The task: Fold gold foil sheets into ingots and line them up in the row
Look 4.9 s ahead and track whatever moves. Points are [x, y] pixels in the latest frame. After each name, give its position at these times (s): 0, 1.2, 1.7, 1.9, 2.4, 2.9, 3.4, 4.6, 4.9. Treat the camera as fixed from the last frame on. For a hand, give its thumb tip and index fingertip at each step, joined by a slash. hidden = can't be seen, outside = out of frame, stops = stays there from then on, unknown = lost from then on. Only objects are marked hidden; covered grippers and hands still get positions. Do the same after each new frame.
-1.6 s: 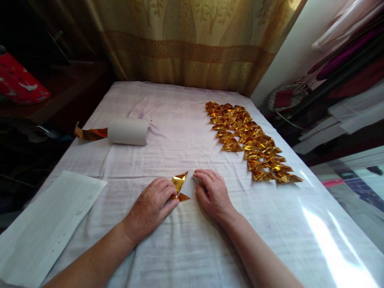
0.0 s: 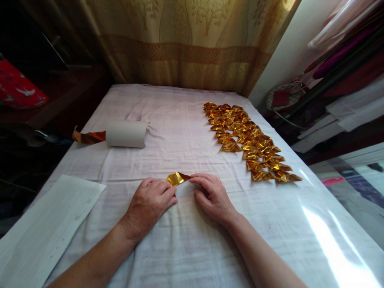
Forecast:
left hand: [176, 197]/[175, 193] [177, 206]/[183, 197] [177, 206]/[185, 196] [178, 207]/[188, 196] [178, 206]/[187, 196] [178, 206]/[187, 197] [178, 208]/[185, 201] [160, 190]/[164, 187] [165, 191]/[167, 188]
right hand: [200, 190]/[189, 183] [190, 192]/[186, 192] [189, 189]/[188, 190] [189, 189]/[188, 191] [195, 190]/[193, 185] [190, 188]/[191, 187] [191, 186]/[190, 187] [191, 189]/[188, 189] [187, 190]/[184, 191]

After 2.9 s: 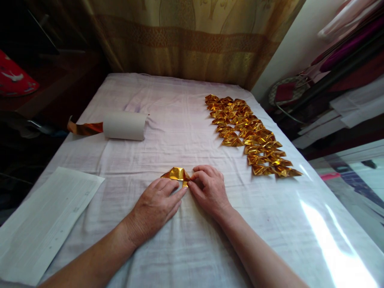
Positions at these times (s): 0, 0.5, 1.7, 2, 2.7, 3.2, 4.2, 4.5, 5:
left hand: [178, 200]/[188, 191] [178, 202]/[185, 194] [160, 183]/[164, 180] [165, 185]/[167, 182] [169, 185]/[169, 185] [165, 184]/[169, 183] [170, 183]/[167, 186] [170, 182]/[166, 186] [168, 181]/[173, 179]
right hand: [191, 181]/[192, 181] [191, 180]/[190, 180] [191, 182]/[189, 183] [188, 184]/[185, 185] [182, 193]/[180, 184] [186, 188]/[181, 184] [190, 184]/[187, 184] [187, 182]/[186, 182] [187, 182]/[184, 180]

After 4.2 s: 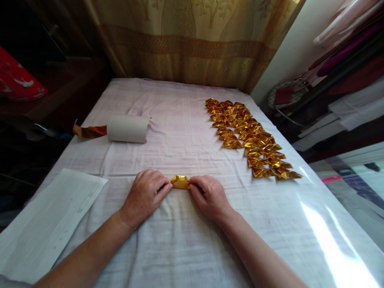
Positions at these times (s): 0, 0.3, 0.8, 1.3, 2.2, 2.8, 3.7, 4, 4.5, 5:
left hand: [171, 184]/[168, 187] [171, 183]/[168, 187] [170, 183]/[175, 181] [172, 186]/[175, 180] [183, 205]/[183, 181] [172, 185]/[173, 181] [172, 184]/[173, 182] [179, 196]/[182, 192] [178, 209]/[181, 195] [174, 215]/[180, 198]
right hand: [191, 185]/[188, 186] [188, 184]/[187, 183] [188, 184]/[185, 181] [182, 192]/[179, 178] [187, 203]/[187, 182] [193, 188]/[186, 180] [193, 183]/[194, 177] [187, 191]/[180, 181] [193, 199]/[193, 179] [191, 203]/[187, 185]

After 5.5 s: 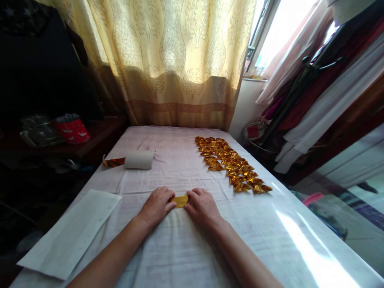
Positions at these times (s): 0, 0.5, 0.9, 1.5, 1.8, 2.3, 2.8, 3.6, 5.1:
left hand: [174, 203]/[174, 201] [175, 202]/[175, 202] [174, 201]/[176, 197] [172, 200]/[174, 193] [172, 199]/[174, 195] [173, 198]/[174, 196] [174, 200]/[175, 197] [173, 196]/[174, 195] [178, 200]/[181, 198]
right hand: [186, 205]/[185, 196] [190, 201]/[188, 202] [188, 202]/[186, 201] [188, 199]/[184, 195] [189, 198]/[186, 192] [191, 196]/[187, 195] [192, 196]/[188, 195] [190, 200]/[187, 203] [189, 200]/[184, 199]

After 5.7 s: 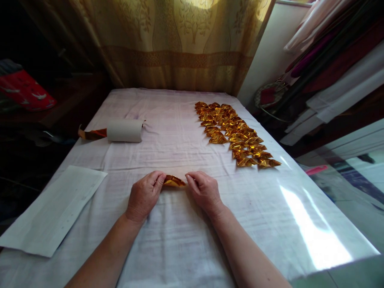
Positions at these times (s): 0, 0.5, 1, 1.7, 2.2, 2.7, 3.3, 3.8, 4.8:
folded gold foil ingot: [173, 182] [177, 180] [179, 180] [217, 145] [218, 146] stops
left hand: [165, 175]/[166, 176] [169, 177]/[169, 181] [171, 180]/[172, 182] [166, 175]/[169, 179] [166, 177]/[168, 181] [167, 177]/[168, 181] [166, 177]/[168, 183] [166, 178]/[168, 183] [147, 160]/[149, 161]
right hand: [189, 177]/[185, 179] [186, 176]/[184, 180] [187, 177]/[185, 182] [227, 145]/[226, 147] [228, 144]/[227, 149] [226, 146]/[225, 146] [208, 152]/[205, 152] [194, 166]/[192, 167] [196, 168]/[193, 168]

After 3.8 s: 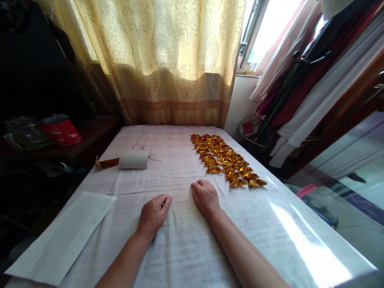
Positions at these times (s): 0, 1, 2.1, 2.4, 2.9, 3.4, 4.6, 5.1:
white-backed gold foil sheet: [134, 160] [134, 160] [140, 158] [164, 180] [174, 195] [175, 196] [178, 195] [179, 196]
left hand: [170, 198]/[171, 205] [153, 183]/[154, 184] [145, 166]/[145, 163] [167, 189]/[159, 192] [173, 199]/[176, 188] [176, 207]/[176, 204] [170, 190]/[169, 188] [171, 191]/[171, 189]
right hand: [194, 187]/[192, 189] [195, 189]/[192, 189] [195, 190]/[191, 188] [193, 192]/[189, 178] [189, 204]/[177, 192] [186, 203]/[186, 208] [186, 187]/[185, 187] [186, 189]/[185, 187]

